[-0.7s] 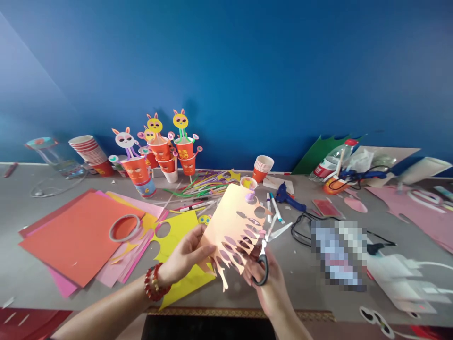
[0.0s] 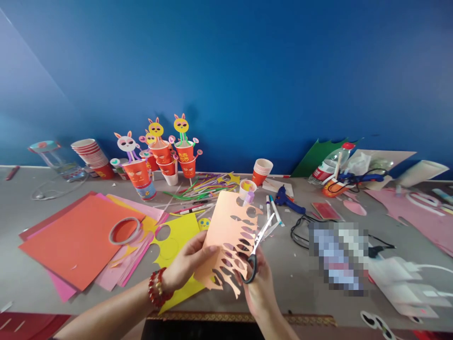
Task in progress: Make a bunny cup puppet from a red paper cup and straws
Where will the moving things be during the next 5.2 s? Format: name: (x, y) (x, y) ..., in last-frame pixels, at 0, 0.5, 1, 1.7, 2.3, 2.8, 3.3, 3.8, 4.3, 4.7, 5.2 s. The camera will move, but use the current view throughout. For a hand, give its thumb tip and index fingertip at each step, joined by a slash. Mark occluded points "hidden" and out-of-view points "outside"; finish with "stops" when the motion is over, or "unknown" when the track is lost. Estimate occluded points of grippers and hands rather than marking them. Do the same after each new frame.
black-handled scissors: (256, 247) (271, 249) (291, 253) (245, 238) (228, 244) (226, 247) (225, 247) (225, 247) (226, 246) (226, 247) (238, 236)
peach paper sheet with cutouts: (229, 239) (217, 216) (243, 244) (248, 224) stops
pink paper sheet with round holes: (239, 257) (241, 250) (231, 220) stops
tiny pink paper cutout: hidden hidden hidden (230, 253) (217, 229) (217, 229) (218, 230) (218, 229) (218, 229) (218, 229) (220, 233)
left hand: (216, 246)/(222, 238) (208, 229)/(208, 230) (230, 244)/(236, 232) (233, 247)/(227, 253) (216, 225)/(213, 234) (217, 226)/(215, 237) stops
right hand: (234, 255)/(239, 238) (249, 254)/(253, 251) (268, 256)/(276, 254) (231, 252)/(239, 245) (225, 257)/(228, 258) (220, 256)/(225, 260) (219, 256)/(225, 259) (219, 255)/(226, 259) (221, 256)/(227, 260) (221, 256)/(229, 260) (226, 243)/(234, 247)

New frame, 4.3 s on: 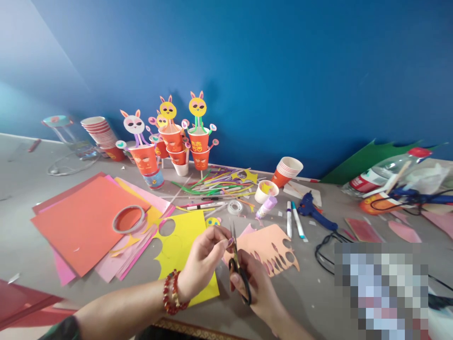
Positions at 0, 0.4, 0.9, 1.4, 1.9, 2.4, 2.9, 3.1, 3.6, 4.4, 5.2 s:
black-handled scissors: (237, 262) (238, 262) (253, 251) (261, 252) (259, 252) (254, 252) (261, 252) (257, 254) (240, 261) stops
tiny pink paper cutout: (231, 242) (231, 242) (233, 246) (239, 261) (238, 259) (238, 264) (240, 256) (238, 255) (229, 244) stops
left hand: (230, 238)/(226, 251) (230, 237)/(226, 250) (232, 240)/(227, 249) (235, 260)/(235, 264) (236, 255)/(234, 260) (234, 261)/(235, 265) (239, 251)/(237, 256) (237, 252)/(236, 257) (230, 242)/(228, 249) stops
right hand: (231, 276)/(236, 276) (232, 276)/(239, 276) (238, 258)/(246, 262) (243, 259)/(247, 255) (240, 261)/(247, 254) (240, 264)/(246, 257) (241, 256)/(249, 253) (237, 262)/(244, 256) (234, 272)/(242, 272) (232, 278)/(246, 273) (232, 275)/(249, 272)

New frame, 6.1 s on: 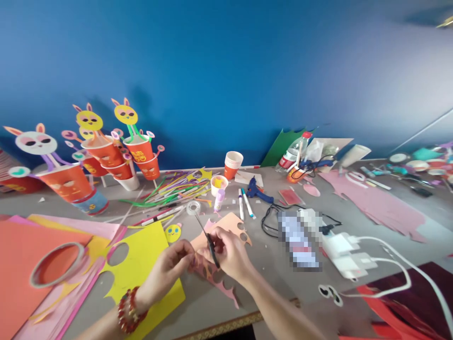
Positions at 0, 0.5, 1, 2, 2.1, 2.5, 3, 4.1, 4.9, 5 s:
black-handled scissors: (208, 239) (266, 196) (262, 189) (264, 198) (266, 197) (244, 228) (224, 236) (224, 242) (244, 240) (251, 241)
tiny pink paper cutout: (194, 255) (193, 254) (191, 249) (190, 248) (189, 248) (191, 249) (189, 247) (172, 225) hidden hidden
blue hot glue gun: (257, 192) (257, 192) (254, 186) (250, 184) stops
left hand: (195, 251)/(192, 261) (194, 251)/(192, 262) (192, 246)/(190, 255) (191, 244)/(189, 254) (191, 244)/(189, 254) (193, 245)/(190, 255) (192, 244)/(190, 254) (173, 223)/(173, 231) (169, 245)/(168, 254) (172, 244)/(171, 253)
right hand: (202, 250)/(212, 247) (267, 206)/(269, 201) (265, 193)/(267, 189) (261, 204)/(266, 204) (263, 201)/(271, 203) (243, 230)/(249, 231) (231, 241)/(232, 237) (230, 247)/(232, 247) (239, 246)/(247, 246) (245, 247)/(252, 247)

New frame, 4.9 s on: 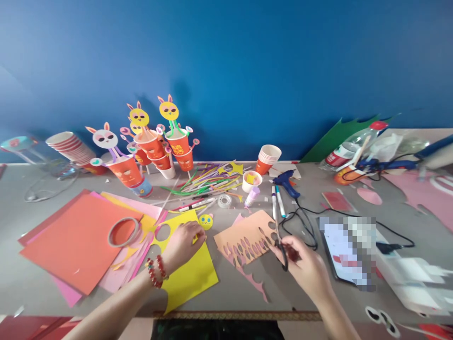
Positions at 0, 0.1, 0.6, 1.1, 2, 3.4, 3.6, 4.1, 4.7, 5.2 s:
black-handled scissors: (279, 243) (287, 245) (285, 252) (285, 253) (294, 252) (289, 252) (288, 252) (250, 244) (239, 249) (241, 248)
peach paper sheet with cutouts: (246, 237) (246, 237) (246, 237) (246, 237) (261, 237) stops
left hand: (204, 234)/(203, 241) (206, 233)/(205, 241) (221, 244)/(219, 237) (222, 241)/(220, 236) (227, 237)/(239, 233) (231, 242)/(231, 243) (231, 242)/(230, 244) (230, 244)/(231, 249) (220, 281)/(227, 286) (218, 251)/(220, 255)
right hand: (273, 248)/(281, 249) (280, 250)/(288, 252) (279, 255)/(286, 257) (279, 253)/(285, 257) (285, 256)/(291, 258) (282, 257)/(288, 257) (280, 259)/(287, 256) (242, 256)/(249, 233) (230, 262)/(233, 249) (227, 260)/(234, 252)

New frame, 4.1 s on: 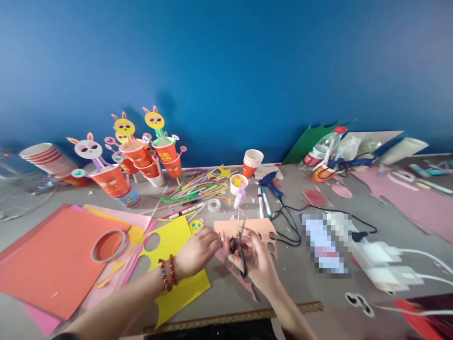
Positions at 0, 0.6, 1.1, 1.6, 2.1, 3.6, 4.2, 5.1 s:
black-handled scissors: (239, 244) (227, 249) (229, 248) (230, 249) (223, 263) (226, 261) (240, 250) (241, 248)
small pink paper scrap: (223, 242) (216, 247) (217, 246) (216, 248) (212, 245) (215, 248) (225, 259) (225, 255)
left hand: (220, 246)/(221, 251) (211, 283)/(218, 288) (207, 253)/(209, 257) (209, 250)/(208, 257) (210, 243)/(208, 250) (209, 238)/(207, 248) (223, 257)/(221, 263) (220, 257)/(221, 261)
right hand: (231, 256)/(237, 233) (218, 262)/(222, 250) (216, 261)/(222, 253) (220, 261)/(219, 252) (219, 276)/(224, 277) (220, 275)/(231, 278) (228, 259)/(230, 254) (227, 253)/(230, 249)

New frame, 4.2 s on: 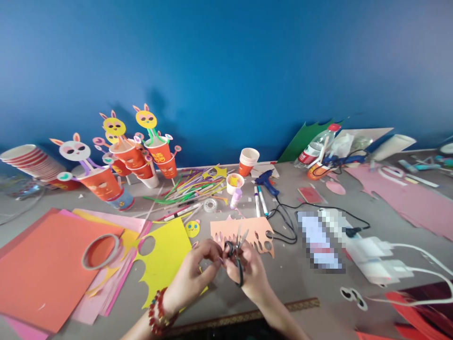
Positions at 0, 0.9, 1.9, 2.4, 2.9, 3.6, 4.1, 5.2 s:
black-handled scissors: (236, 251) (238, 249) (223, 269) (224, 269) (224, 269) (224, 269) (224, 270) (252, 243)
small pink paper scrap: (222, 262) (222, 258) (213, 255) (213, 255) (213, 255) (213, 255) (213, 255) (185, 252)
left hand: (220, 259)/(218, 266) (216, 259)/(217, 264) (213, 253)/(208, 260) (213, 253)/(209, 260) (213, 253)/(209, 259) (213, 254)/(208, 260) (213, 254)/(209, 260) (184, 251)/(183, 256)
right hand: (225, 261)/(227, 256) (224, 255)/(227, 251) (217, 282)/(230, 285) (218, 283)/(232, 284) (217, 283)/(233, 283) (218, 284)/(234, 284) (218, 283)/(235, 283) (255, 251)/(261, 253)

